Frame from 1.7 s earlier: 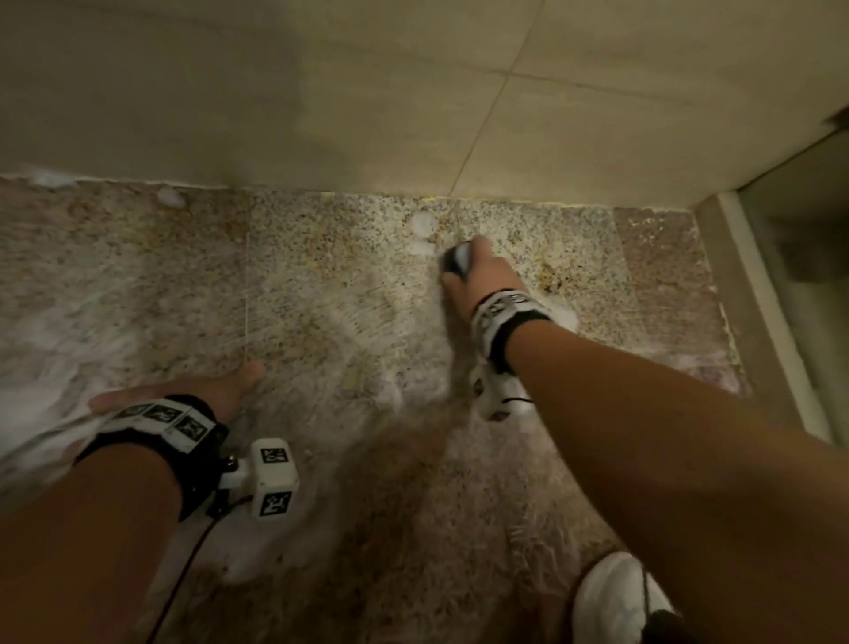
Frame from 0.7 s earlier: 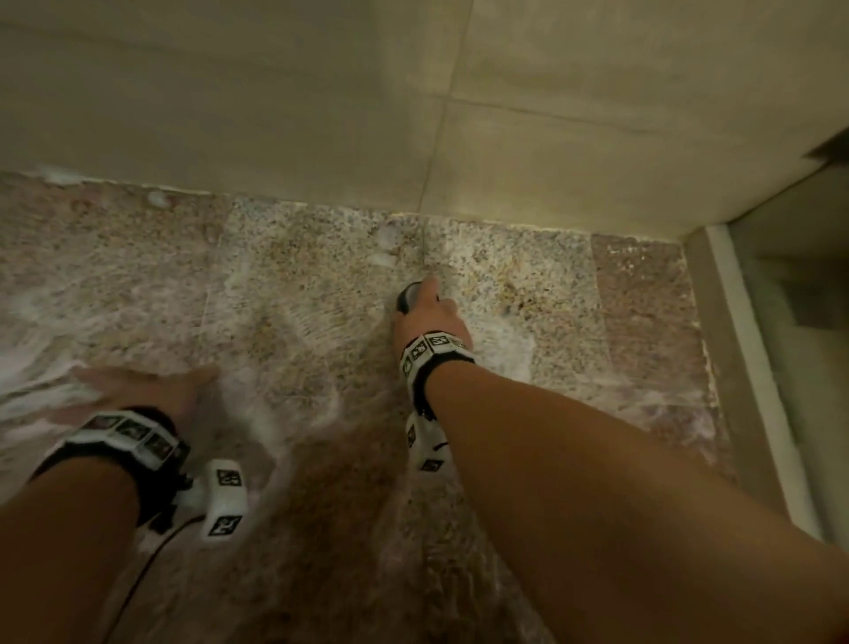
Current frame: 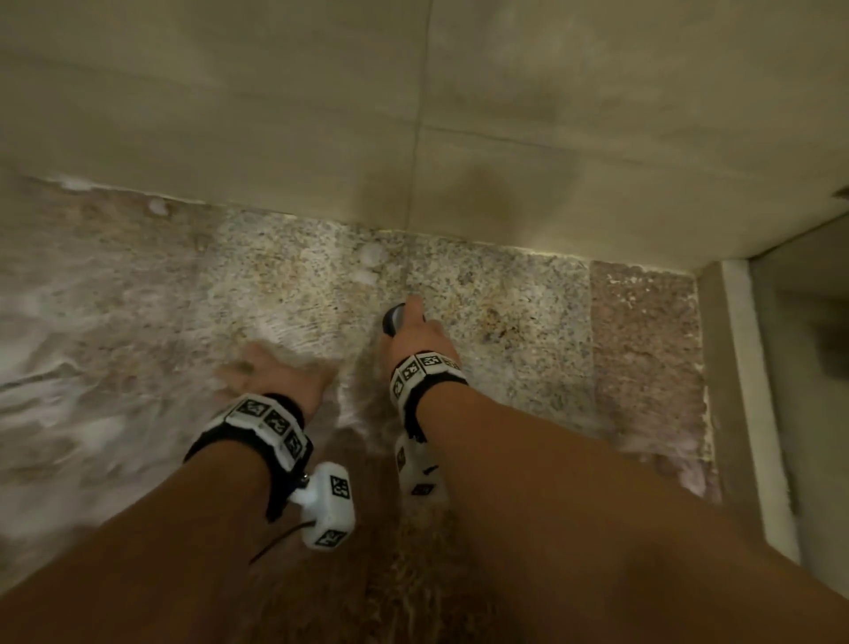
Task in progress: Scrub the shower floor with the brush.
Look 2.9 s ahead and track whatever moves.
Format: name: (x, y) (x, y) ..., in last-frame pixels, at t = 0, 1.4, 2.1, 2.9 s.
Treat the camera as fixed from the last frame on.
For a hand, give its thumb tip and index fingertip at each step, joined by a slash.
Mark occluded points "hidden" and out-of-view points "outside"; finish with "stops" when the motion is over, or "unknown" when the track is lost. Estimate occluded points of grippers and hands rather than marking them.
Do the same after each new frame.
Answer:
black and grey scrub brush: (397, 321) (601, 342) (606, 362) (674, 320)
left hand: (336, 358)/(245, 342) (402, 343)/(295, 310) (433, 360)/(338, 313) (449, 352)/(340, 318)
right hand: (404, 339)/(411, 297) (581, 347)/(624, 329) (588, 370)/(626, 348) (659, 324)/(703, 300)

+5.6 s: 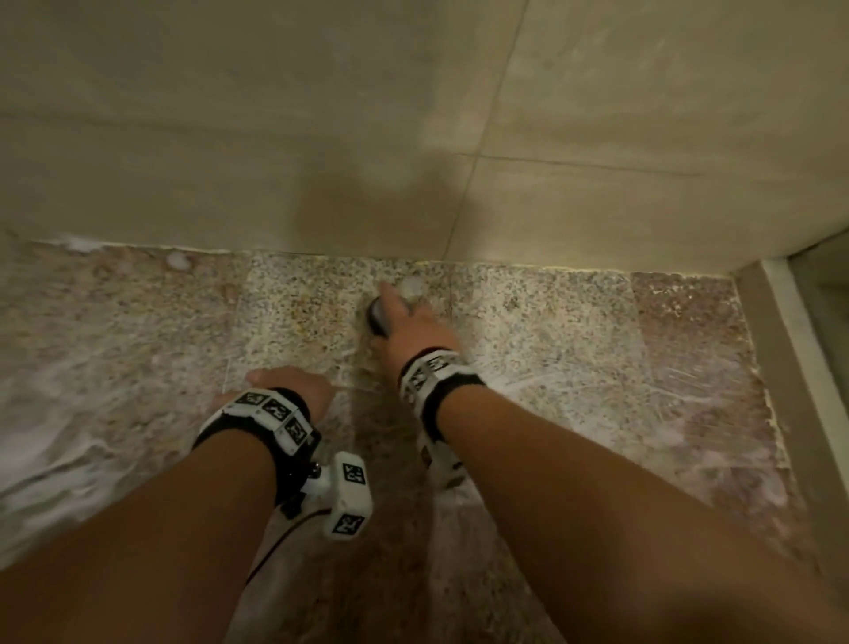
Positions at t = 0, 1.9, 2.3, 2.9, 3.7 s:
black and grey scrub brush: (379, 316) (333, 356) (419, 300) (509, 301) (652, 328)
left hand: (309, 395)/(282, 392) (222, 416)/(177, 420) (226, 404)/(180, 423) (273, 382)/(224, 405) (398, 365)/(334, 354)
right hand: (390, 333)/(382, 281) (342, 371)/(328, 314) (416, 321)/(431, 267) (508, 319)/(531, 270) (650, 345)/(676, 297)

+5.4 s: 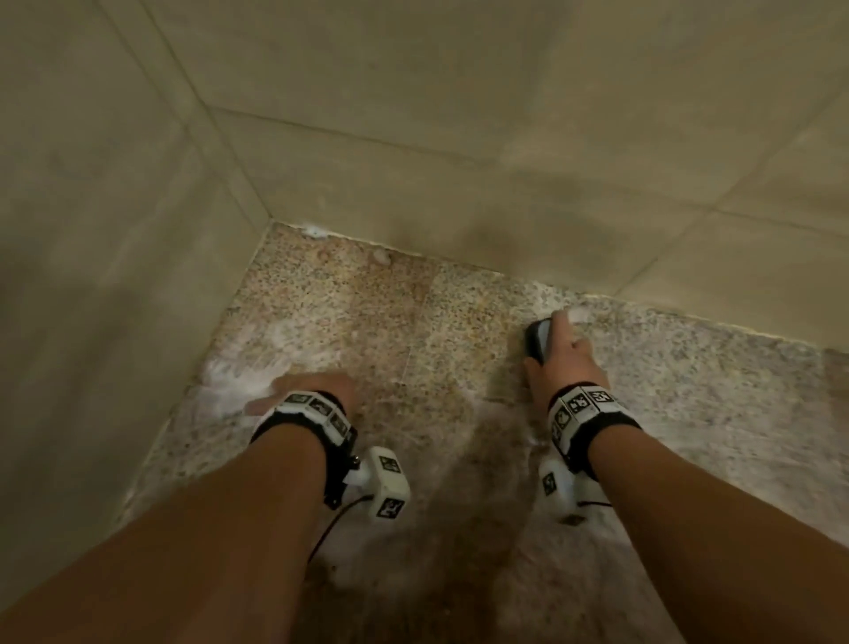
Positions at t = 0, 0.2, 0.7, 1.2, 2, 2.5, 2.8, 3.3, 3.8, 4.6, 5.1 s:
black and grey scrub brush: (540, 341) (525, 354) (475, 326) (325, 338) (239, 306) (355, 252) (360, 250) (353, 272) (360, 259) (324, 240) (257, 259)
left hand: (357, 389)/(322, 391) (347, 411)/(344, 373) (348, 422)/(359, 391) (241, 408)/(241, 385) (257, 378)/(250, 384) (265, 376)/(264, 388) (271, 373)/(263, 381) (250, 378)/(243, 394) (260, 377)/(253, 382) (273, 355)/(244, 377) (261, 360)/(224, 357)
right hand: (529, 360)/(553, 314) (513, 373)/(542, 330) (463, 342)/(491, 296) (341, 352)/(316, 306) (252, 314)/(249, 273) (358, 271)/(372, 240) (362, 267)/(378, 243) (349, 293)/(373, 261) (367, 274)/(376, 241) (323, 255)/(342, 232) (254, 280)/(268, 248)

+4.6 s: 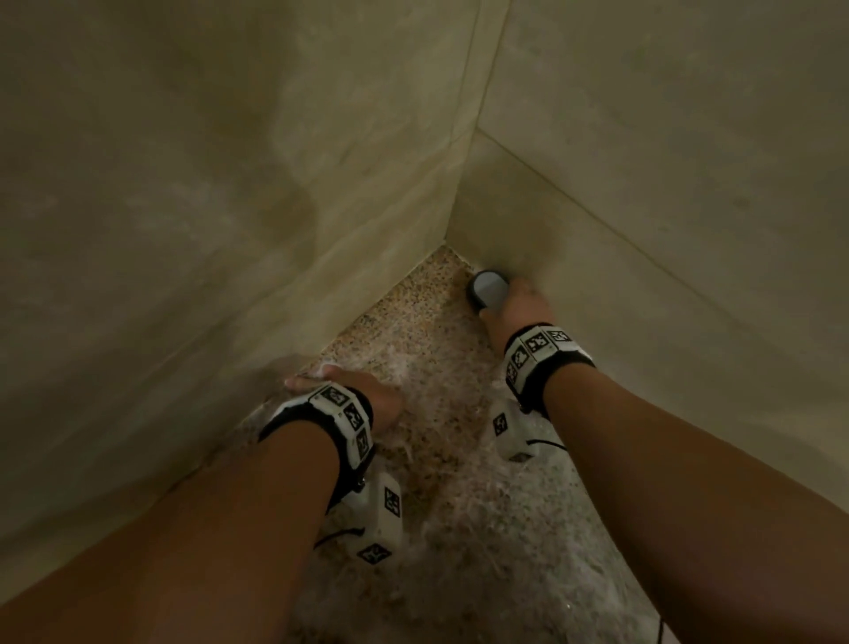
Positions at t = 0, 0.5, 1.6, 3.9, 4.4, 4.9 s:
black and grey scrub brush: (490, 292) (420, 282) (352, 338) (450, 257) (558, 357) (514, 326)
left hand: (388, 387)/(342, 385) (381, 395)/(343, 366) (412, 385)/(362, 363) unknown
right hand: (484, 309)/(510, 292) (410, 305)/(432, 273) (340, 357)/(357, 304) (461, 271)/(441, 231) (554, 374)/(557, 328) (515, 342)/(518, 302)

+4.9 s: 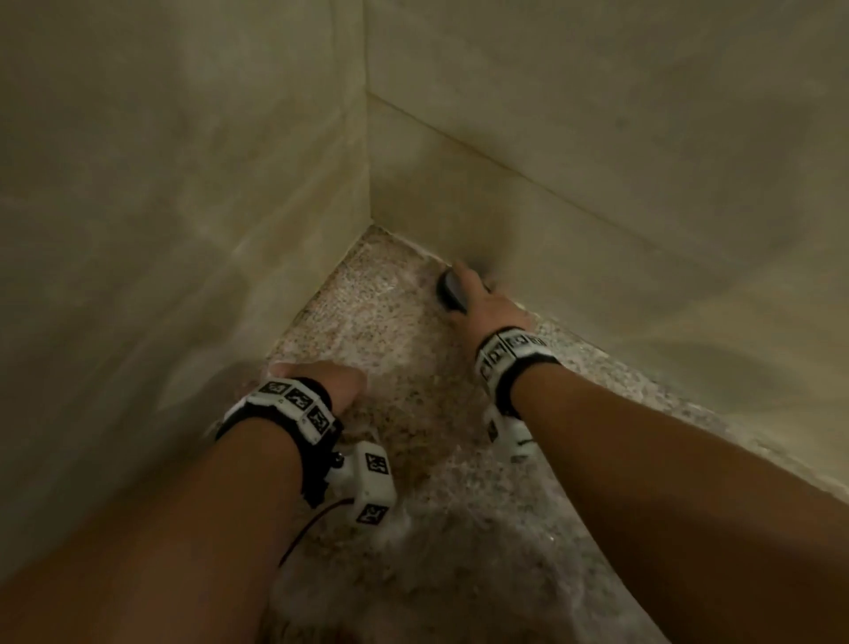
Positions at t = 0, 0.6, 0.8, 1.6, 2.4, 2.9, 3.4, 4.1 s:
black and grey scrub brush: (454, 291) (423, 336) (496, 311) (490, 332) (477, 336) (454, 282) (375, 237) (362, 285)
left hand: (358, 391)/(316, 389) (356, 331)/(293, 363) (355, 332)/(291, 365) (359, 339)/(268, 367) (352, 345)/(312, 372) (349, 360)/(327, 361) (338, 359)/(328, 355) (334, 376)/(336, 398)
right hand: (458, 306)/(453, 266) (432, 354)/(426, 305) (495, 330)/(505, 289) (496, 352)/(499, 308) (475, 353)/(483, 310) (478, 295)/(441, 262) (389, 246)/(361, 213) (369, 305)/(360, 256)

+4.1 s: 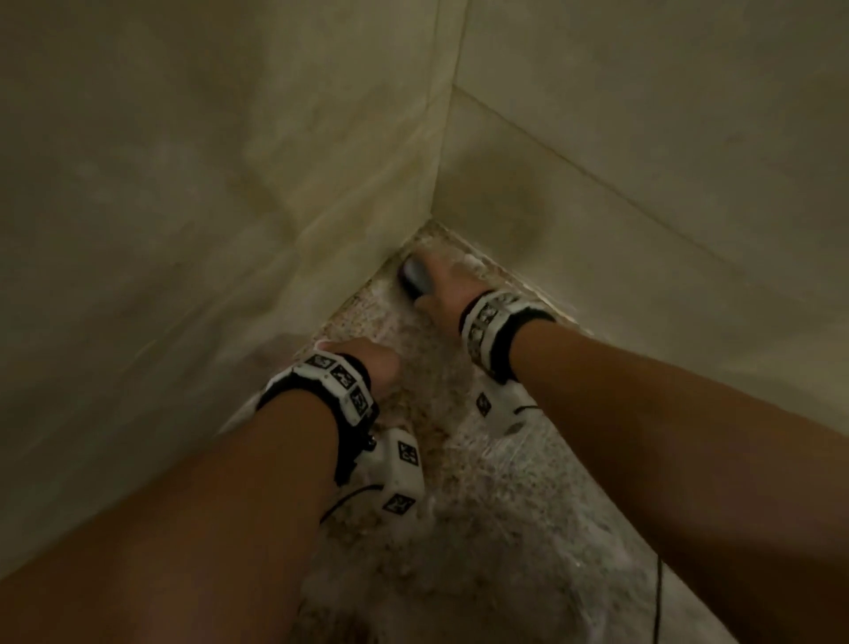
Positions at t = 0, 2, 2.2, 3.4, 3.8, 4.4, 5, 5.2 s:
black and grey scrub brush: (415, 277) (598, 361) (673, 404) (548, 310) (744, 477) (745, 503) (724, 531) (812, 568)
left hand: (378, 365)/(377, 386) (518, 389)/(480, 366) (518, 379)/(465, 345) (517, 389)/(468, 342) (526, 391)/(466, 329) (559, 392)/(525, 377) (603, 432)/(549, 407) (603, 441)/(549, 364)
right hand: (420, 298)/(417, 249) (599, 380)/(612, 335) (671, 425)/(687, 376) (550, 328)/(537, 287) (746, 498)/(778, 457) (747, 521)/(784, 485) (721, 546)/(761, 507) (791, 580)/(845, 549)

